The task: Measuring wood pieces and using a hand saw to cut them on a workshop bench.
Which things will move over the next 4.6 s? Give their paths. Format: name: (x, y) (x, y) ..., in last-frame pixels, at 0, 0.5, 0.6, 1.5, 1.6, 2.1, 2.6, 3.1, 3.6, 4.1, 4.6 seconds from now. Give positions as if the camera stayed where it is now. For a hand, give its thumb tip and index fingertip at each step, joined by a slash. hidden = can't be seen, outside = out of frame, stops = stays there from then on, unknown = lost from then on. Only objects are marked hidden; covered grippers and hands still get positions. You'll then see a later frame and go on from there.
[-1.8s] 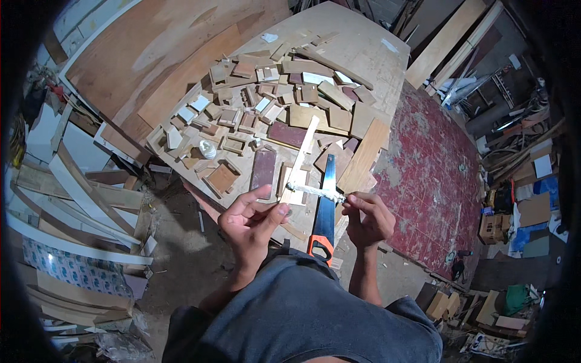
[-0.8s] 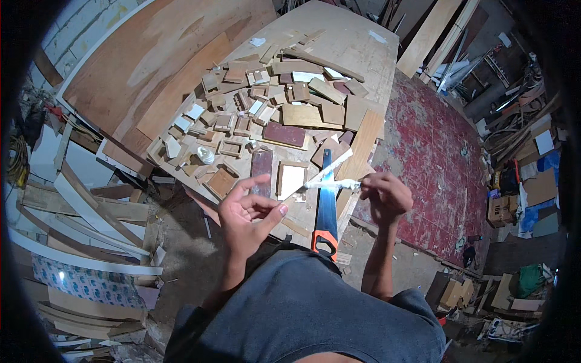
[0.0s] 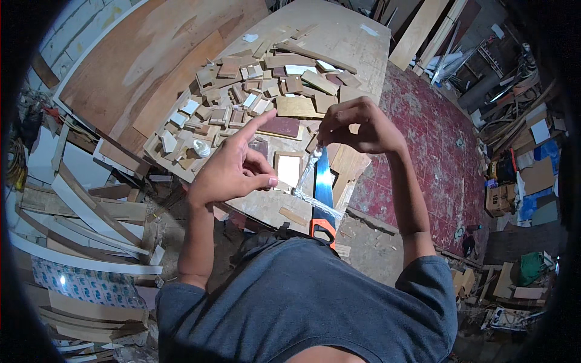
thin wooden strip: (310, 201) (312, 211) (314, 212) (319, 209) (322, 209) (303, 143) (300, 127) (300, 122) (311, 126) (315, 128) (310, 127)
glue-coated applicator stick: (309, 168) (310, 172) (303, 165) (309, 167) (304, 160) (350, 122) (323, 156) (316, 164) (313, 163) (314, 167) (308, 173)
left hand: (274, 182)/(273, 118) (272, 182)/(272, 111) (274, 183)/(277, 113) (276, 185)/(279, 122) (278, 185)/(277, 122) (274, 166)/(276, 153) (283, 167)/(281, 157) (289, 164)/(280, 149) (299, 170)/(285, 150) (302, 174)/(274, 144) (298, 175)/(271, 145)
right hand: (330, 138)/(325, 137) (328, 144)/(325, 139) (325, 140)/(323, 136) (331, 139)/(329, 135) (327, 135)/(325, 130) (380, 131)/(384, 126) (349, 166)/(352, 161) (341, 177)/(343, 171) (338, 175)/(341, 170) (341, 169)/(340, 167) (336, 173)/(334, 174)

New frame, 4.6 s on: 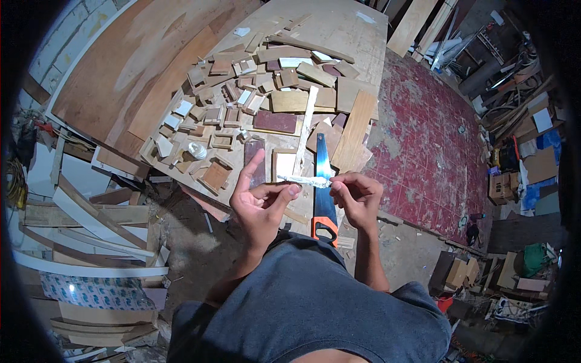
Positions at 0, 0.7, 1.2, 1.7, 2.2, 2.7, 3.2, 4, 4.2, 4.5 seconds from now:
thin wooden strip: (305, 133) (302, 140) (306, 135) (298, 134) (292, 138) (292, 137) (296, 139) (301, 143) stops
glue-coated applicator stick: (305, 181) (299, 176) (321, 173) (322, 178) (310, 182) (309, 181) (311, 182) (325, 150) stops
right hand: (335, 181)/(332, 181) (332, 179)/(330, 177) (348, 181)/(347, 177) (350, 185)/(350, 182) (338, 194)/(341, 191) (337, 192)/(339, 188) (339, 189)/(342, 185) (353, 165)/(354, 160) stops

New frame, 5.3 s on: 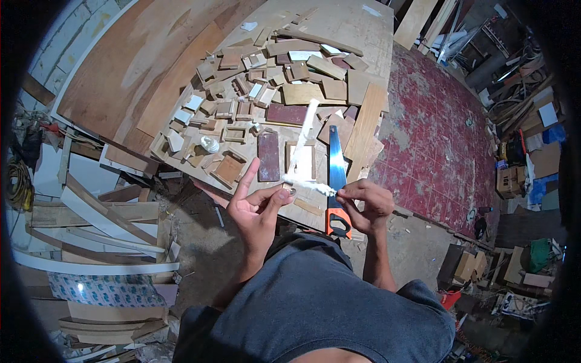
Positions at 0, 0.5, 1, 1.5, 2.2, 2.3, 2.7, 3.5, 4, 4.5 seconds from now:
thin wooden strip: (301, 142) (304, 143) (317, 139) (324, 139) (320, 130) (320, 129) (324, 134) (263, 143) (190, 158) (162, 193)
glue-coated applicator stick: (311, 185) (324, 195) (329, 191) (332, 190) (331, 182) (331, 182) (329, 187) (283, 168) (249, 148) (210, 142)
left hand: (285, 189)/(258, 163) (291, 195)/(259, 168) (304, 197)/(264, 166) (303, 191)/(263, 160) (302, 186)/(262, 155) (303, 185)/(261, 155) (305, 188)/(263, 155) (254, 187)/(226, 168) (189, 193)/(177, 186) (167, 220)/(155, 218)
right hand: (339, 195)/(342, 193) (354, 196)/(353, 196) (357, 187)/(353, 193) (359, 181)/(359, 197) (359, 179)/(358, 193) (358, 179)/(357, 194) (356, 179)/(355, 195) (315, 172)/(315, 185) (275, 153)/(276, 160) (216, 142)/(220, 141)

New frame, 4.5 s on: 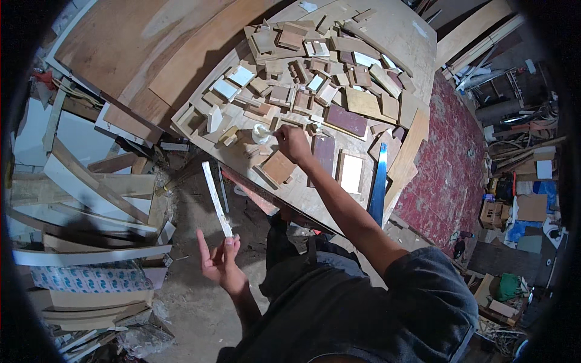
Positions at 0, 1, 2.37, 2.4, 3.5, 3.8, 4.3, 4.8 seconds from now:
thin wooden strip: (217, 200) (357, 194) (382, 194) (379, 193) (355, 181) stops
glue-coated applicator stick: (270, 134) (258, 133) stops
left hand: (229, 239)/(201, 230) (344, 225)/(347, 211) (363, 217)/(361, 214) (360, 216)/(358, 214) (353, 199)/(347, 195) stops
right hand: (275, 135)/(280, 134) (373, 228)/(400, 169) (399, 180)/(397, 179) (397, 178)/(395, 178) (360, 166)/(361, 166) stops

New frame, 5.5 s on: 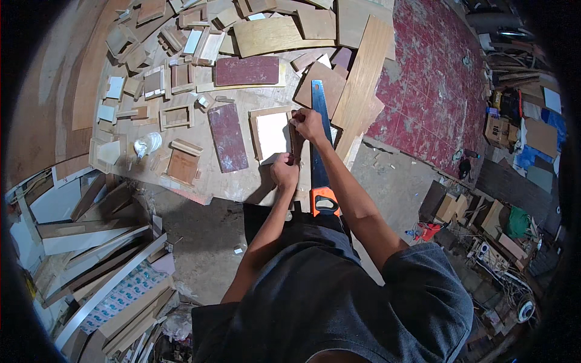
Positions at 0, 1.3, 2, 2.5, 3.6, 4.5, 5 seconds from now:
left hand: (296, 159)/(289, 154) (293, 156)/(291, 155) (292, 156)/(289, 155) (292, 156)/(288, 154) (286, 166)/(280, 165) (253, 144)/(248, 139) (258, 139)/(254, 135)
right hand: (291, 121)/(294, 116) (292, 120)/(296, 115) (294, 125)/(291, 112) (294, 125)/(288, 117) (293, 147)/(296, 139) (295, 153)/(294, 128) (297, 153)/(295, 127)

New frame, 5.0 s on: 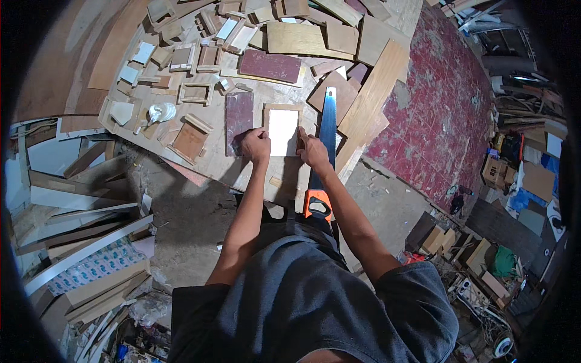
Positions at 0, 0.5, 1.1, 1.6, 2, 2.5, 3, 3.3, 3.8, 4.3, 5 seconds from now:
left hand: (266, 132)/(262, 128) (264, 131)/(263, 129) (265, 125)/(264, 111) (266, 117)/(261, 112) (266, 118)/(264, 110) (264, 117)/(265, 112) (266, 113)/(263, 113) (264, 115)/(264, 113) (266, 114)/(264, 113) (266, 114)/(265, 114) (263, 123)/(264, 110)
right hand: (300, 153)/(302, 127) (301, 151)/(303, 126) (303, 144)/(302, 115) (302, 142)/(302, 114) (302, 144)/(303, 112) (304, 142)/(304, 111) (302, 141)/(304, 115) (303, 137)/(303, 112) (296, 148)/(304, 112) stops

